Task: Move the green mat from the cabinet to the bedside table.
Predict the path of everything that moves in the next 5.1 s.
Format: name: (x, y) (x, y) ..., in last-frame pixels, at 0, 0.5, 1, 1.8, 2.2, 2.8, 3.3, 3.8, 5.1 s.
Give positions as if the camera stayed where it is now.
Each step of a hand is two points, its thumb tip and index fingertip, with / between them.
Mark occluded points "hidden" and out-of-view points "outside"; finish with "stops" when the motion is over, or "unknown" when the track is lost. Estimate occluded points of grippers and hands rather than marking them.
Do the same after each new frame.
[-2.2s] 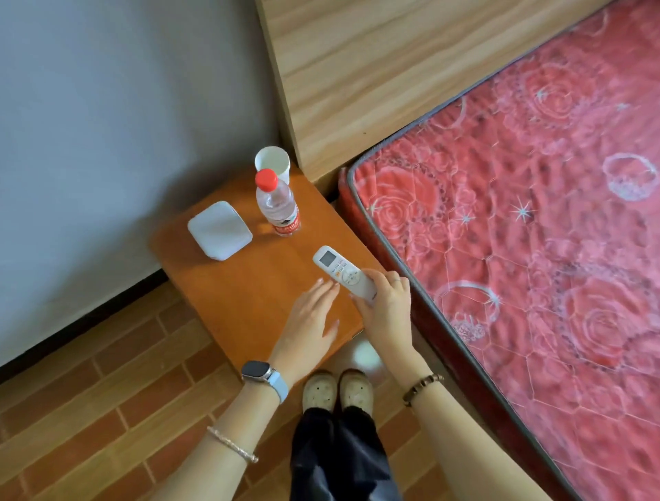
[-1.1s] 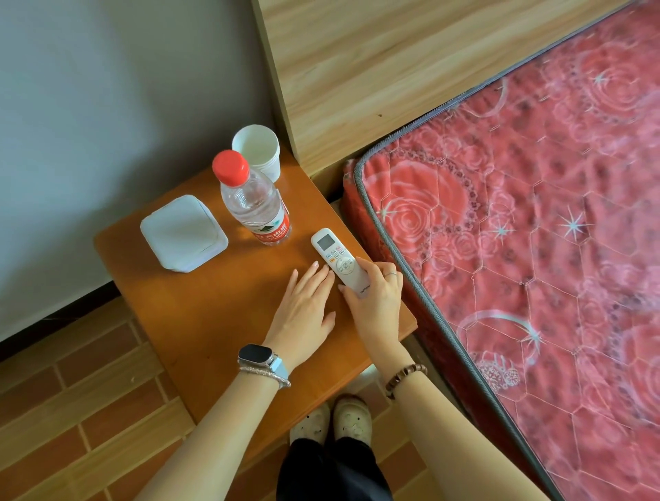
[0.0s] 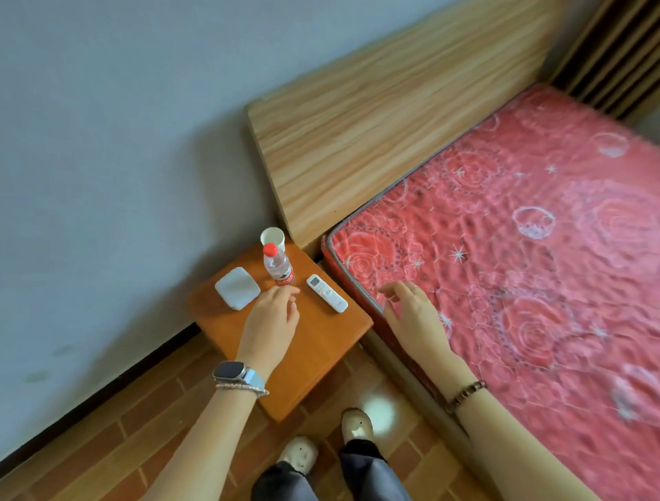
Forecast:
left hand: (296, 301)/(298, 287) (301, 325)/(315, 310) outside unknown
right hand: (390, 302)/(383, 293) (431, 394)/(429, 374) outside unknown

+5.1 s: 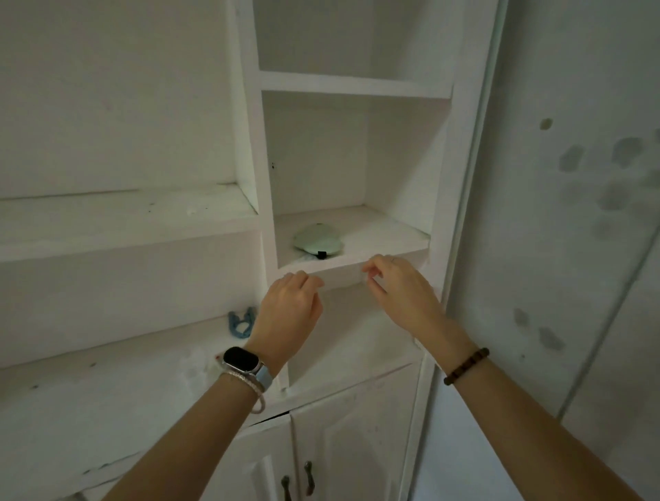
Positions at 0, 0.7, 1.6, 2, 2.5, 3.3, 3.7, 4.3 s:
green cloud-shaped mat: (318, 241) (315, 236) (367, 273) (379, 292) (347, 346) outside hidden hidden
left hand: (312, 295)/(318, 287) (298, 278)/(306, 269) (341, 266)/(364, 269) (360, 282)/(362, 276) (318, 337)/(316, 323) outside unknown
right hand: (370, 276)/(365, 269) (315, 251)/(313, 239) (403, 299)/(393, 289) (417, 319)/(408, 303) (375, 355)/(385, 333) outside outside unknown

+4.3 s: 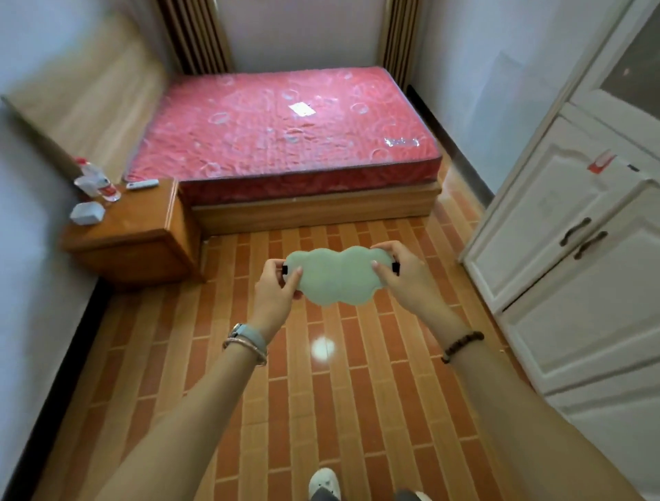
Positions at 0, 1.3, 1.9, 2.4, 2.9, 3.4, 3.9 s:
green cloud-shaped mat: (339, 275) (165, 161) (121, 132) (111, 130) (95, 138) (101, 154) (103, 181)
left hand: (299, 268)/(294, 267) (132, 165)/(127, 168) (87, 128)/(83, 135) (77, 125)/(73, 132) (96, 139)/(89, 148) (91, 155)/(85, 154) (99, 187)/(91, 192)
right hand: (374, 260)/(374, 248) (179, 139)/(176, 135) (136, 115)/(137, 113) (120, 118)/(121, 120) (107, 133)/(110, 135) (97, 142)/(100, 144) (109, 169)/(112, 169)

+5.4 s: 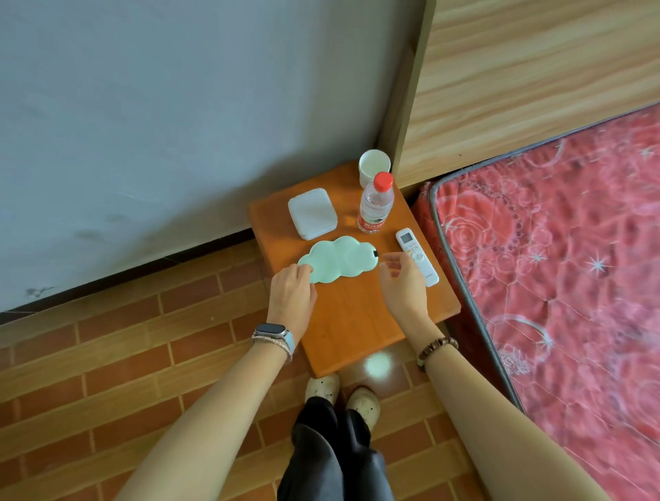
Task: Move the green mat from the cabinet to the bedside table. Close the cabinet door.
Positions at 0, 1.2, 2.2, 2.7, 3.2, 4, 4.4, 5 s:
left hand: (315, 284)/(311, 271) (457, 367)/(474, 349) outside unknown
right hand: (384, 261)/(386, 255) outside unknown

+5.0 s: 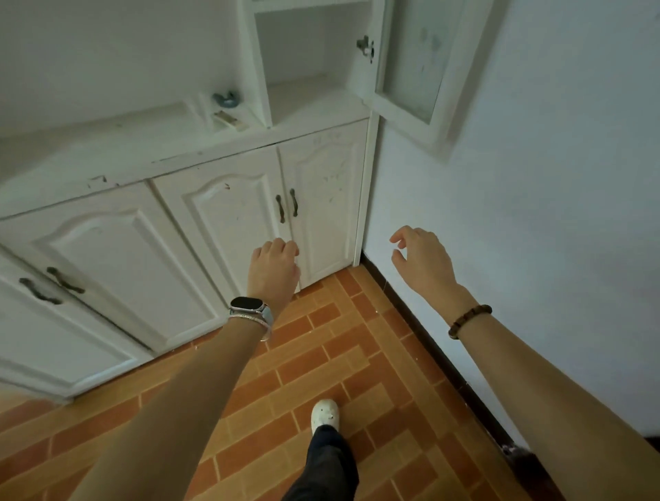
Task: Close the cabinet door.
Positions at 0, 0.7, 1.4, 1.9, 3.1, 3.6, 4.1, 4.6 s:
white cabinet door with glass pane: (423, 62) (423, 62) (423, 62) (423, 62) outside outside outside outside
left hand: (287, 259)/(293, 251) (331, 141)/(336, 134) outside outside outside outside outside outside
right hand: (398, 248)/(396, 239) (418, 132)/(417, 124) outside outside outside outside outside outside

